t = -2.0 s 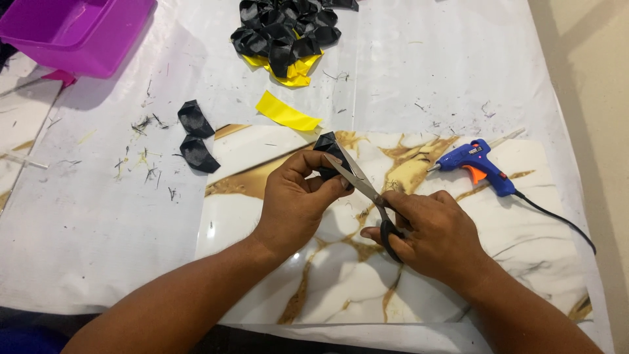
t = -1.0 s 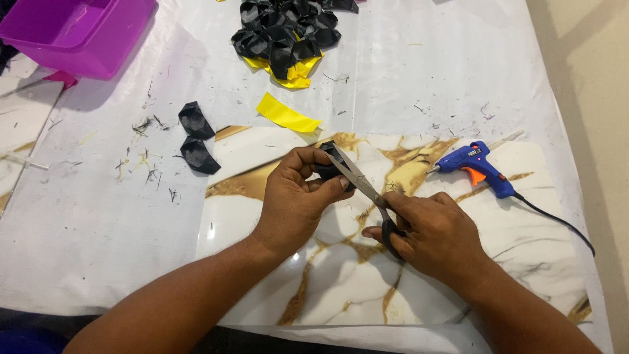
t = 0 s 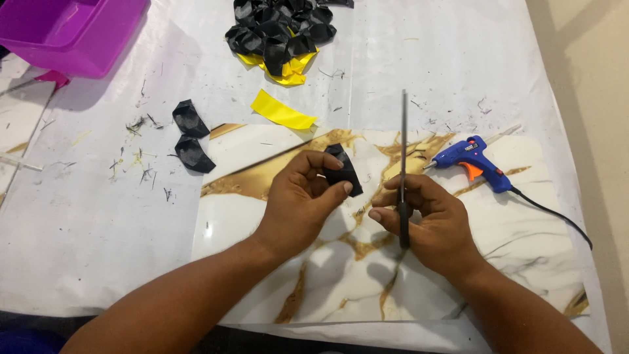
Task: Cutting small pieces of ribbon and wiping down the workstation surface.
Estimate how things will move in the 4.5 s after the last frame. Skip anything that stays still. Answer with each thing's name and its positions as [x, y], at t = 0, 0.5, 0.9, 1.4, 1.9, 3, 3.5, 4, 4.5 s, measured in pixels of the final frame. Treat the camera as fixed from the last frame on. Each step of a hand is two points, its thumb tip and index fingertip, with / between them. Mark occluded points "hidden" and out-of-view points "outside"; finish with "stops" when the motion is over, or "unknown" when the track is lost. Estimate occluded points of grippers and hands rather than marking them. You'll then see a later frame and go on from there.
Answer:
black-handled scissors: [403, 182] [415, 177] [412, 181] [387, 188] [392, 183] [382, 184] [378, 187] [383, 187] [411, 179]
folded black ribbon piece: [343, 169] [362, 188] [347, 173] [336, 159] [322, 142] hidden hidden hidden hidden
folded black ribbon piece: [194, 154] [194, 154] [194, 154] [194, 154] [194, 154] hidden [196, 157] [237, 170] [379, 197]
left hand: [348, 187]/[338, 168] [366, 207]/[361, 190] [351, 191]/[343, 170] [344, 180]/[333, 160] [323, 157]/[330, 139] [277, 114]/[265, 105] [177, 146]/[172, 140] [222, 158]/[221, 153] [368, 188]/[362, 181]
right hand: [369, 216]/[384, 185] [377, 209]/[390, 186] [383, 213]/[394, 187] [373, 217]/[386, 190] [376, 211]/[390, 188] [389, 209]/[394, 182] [385, 216]/[388, 181] [369, 221]/[385, 191] [386, 214]/[396, 181]

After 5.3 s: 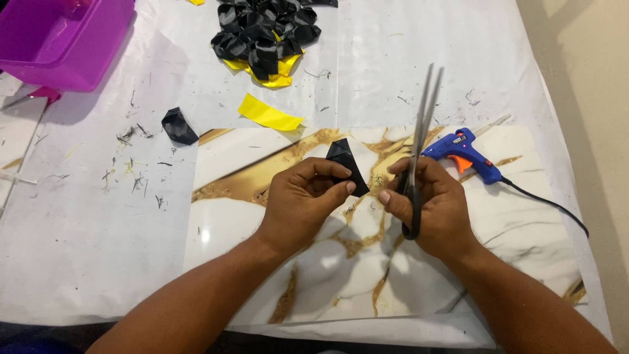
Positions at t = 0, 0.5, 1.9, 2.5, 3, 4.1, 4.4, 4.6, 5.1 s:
black-handled scissors: [416, 162] [377, 182] [369, 187] [372, 184] [381, 174] stops
folded black ribbon piece: [347, 166] [323, 147] [320, 151] [321, 150] [321, 149] hidden hidden hidden hidden
folded black ribbon piece: [179, 127] [179, 127] [179, 127] [179, 127] [179, 127] [180, 127] [183, 126] [179, 125] [239, 133]
left hand: [351, 185]/[347, 173] [339, 169]/[327, 157] [338, 177]/[324, 158] [332, 169]/[320, 155] [327, 166]/[322, 152] [164, 123]/[163, 113] [169, 120]/[167, 112] [162, 114]/[159, 106] [224, 115]/[223, 93]
right hand: [384, 194]/[394, 170] [364, 217]/[377, 180] [361, 217]/[367, 184] [364, 217]/[374, 184] [368, 203]/[386, 177] [369, 205]/[388, 175] [372, 201]/[387, 177] [370, 202]/[387, 177] [371, 205]/[384, 182]

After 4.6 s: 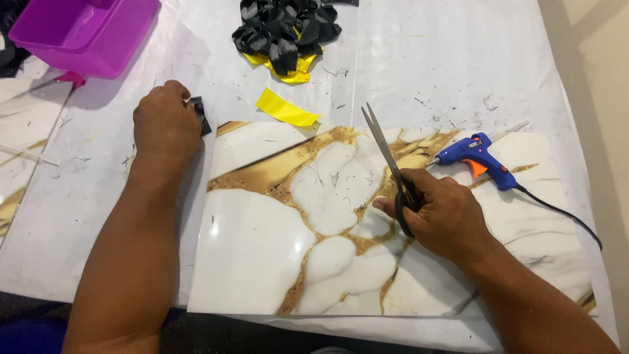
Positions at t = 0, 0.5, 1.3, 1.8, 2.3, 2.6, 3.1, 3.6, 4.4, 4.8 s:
black-handled scissors: [396, 174] [399, 175] [414, 171] [405, 174] [386, 184] [382, 187] stops
folded black ribbon piece: [200, 116] [260, 125] [383, 202] [377, 199] [356, 173] stops
left hand: [184, 105]/[181, 97] [245, 108]/[245, 86] [371, 184]/[369, 165] [375, 187]/[372, 166] [347, 162]/[341, 138] [352, 166]/[340, 139] stops
right hand: [382, 201]/[400, 178] [384, 205]/[397, 182] [387, 204]/[400, 175] [382, 206]/[395, 180] [377, 217]/[388, 182] [374, 218]/[384, 183] stops

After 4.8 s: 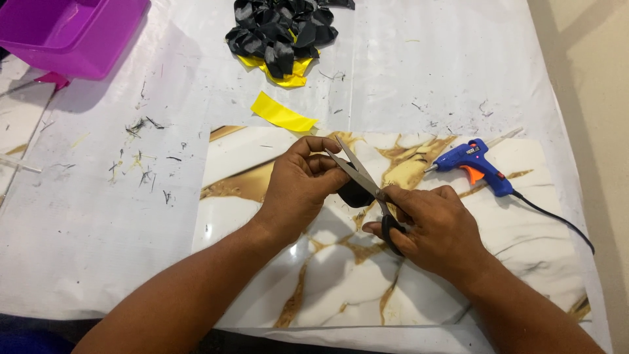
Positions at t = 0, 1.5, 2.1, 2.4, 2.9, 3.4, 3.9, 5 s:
black-handled scissors: [379, 195] [421, 175] [397, 183] [388, 189] [381, 194] [381, 196] [380, 196] [401, 181]
folded black ribbon piece: [355, 186] [370, 180] [341, 148] [337, 146] stops
left hand: [353, 176]/[343, 151] [363, 182]/[353, 159] [357, 175]/[349, 160] [353, 169]/[346, 159] [350, 169]/[344, 158] [350, 173]/[345, 160] [350, 171]/[342, 159] [343, 161]/[338, 154]
right hand: [371, 225]/[382, 193] [386, 207]/[402, 181] [379, 218]/[392, 185] [377, 223]/[387, 191] [375, 231]/[385, 194] [374, 232]/[384, 196] [373, 230]/[383, 196] [385, 213]/[398, 184]

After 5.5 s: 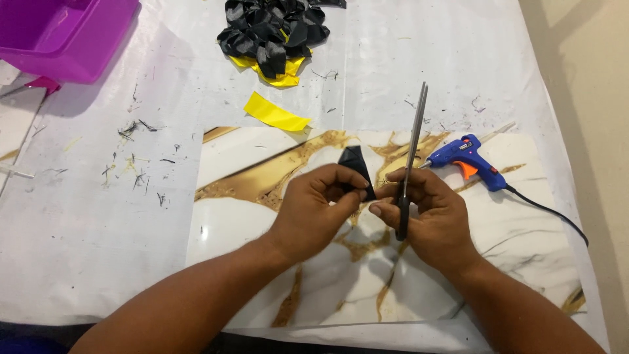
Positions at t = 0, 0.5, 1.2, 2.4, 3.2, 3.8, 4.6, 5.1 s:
black-handled scissors: [409, 170] [418, 168] [406, 164] [321, 153] [185, 92] [173, 100] stops
folded black ribbon piece: [356, 172] [346, 163] [350, 204] hidden hidden hidden hidden hidden
yellow ribbon strip: [275, 114] [275, 114] [275, 114] [275, 114] [275, 114] [288, 112] [266, 72] [266, 72]
blue hot glue gun: [468, 158] [468, 158] [468, 158] [468, 158] [468, 158] [474, 158] [510, 82] [513, 82]
left hand: [358, 193]/[363, 183] [354, 185]/[352, 174] [342, 216]/[352, 207] [323, 140]/[340, 152] [197, 73]/[176, 45] [289, 111]/[305, 97] [509, 142]/[501, 107] [447, 142]/[395, 96]
right hand: [374, 208]/[389, 177] [383, 200]/[400, 176] [387, 192]/[404, 168] [370, 225]/[374, 202] [469, 166]/[457, 139] [503, 186]/[511, 155] [516, 104]/[529, 100] [512, 103]/[533, 98]

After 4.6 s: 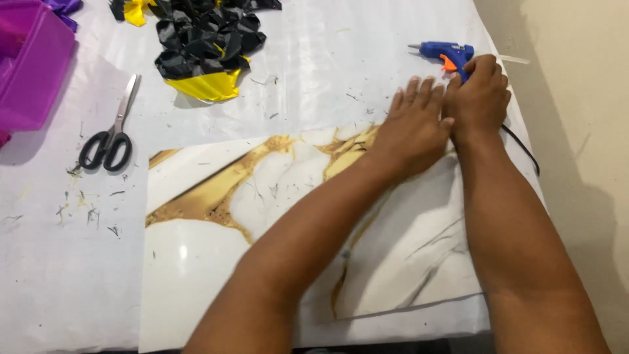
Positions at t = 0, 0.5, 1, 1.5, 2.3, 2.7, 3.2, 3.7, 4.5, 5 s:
blue hot glue gun: [451, 56] [451, 56] [450, 56] [451, 55] [450, 59] [417, 65] stops
left hand: [450, 118]/[441, 83] [381, 129]/[329, 90] [428, 143]/[405, 109] [345, 108]/[350, 93] [317, 128]/[312, 137] [410, 222]/[406, 182] [330, 235]/[290, 179] [436, 248]/[420, 184] [375, 177]/[360, 128] [245, 121]/[231, 128]
right hand: [459, 77]/[470, 71] [453, 77]/[470, 69] [450, 77]/[467, 68] [447, 78]/[468, 67] [467, 73]/[483, 62] [434, 82]/[442, 69] [434, 85]/[443, 71] [434, 86]/[443, 71] [434, 89]/[445, 71] [426, 84]/[443, 68]

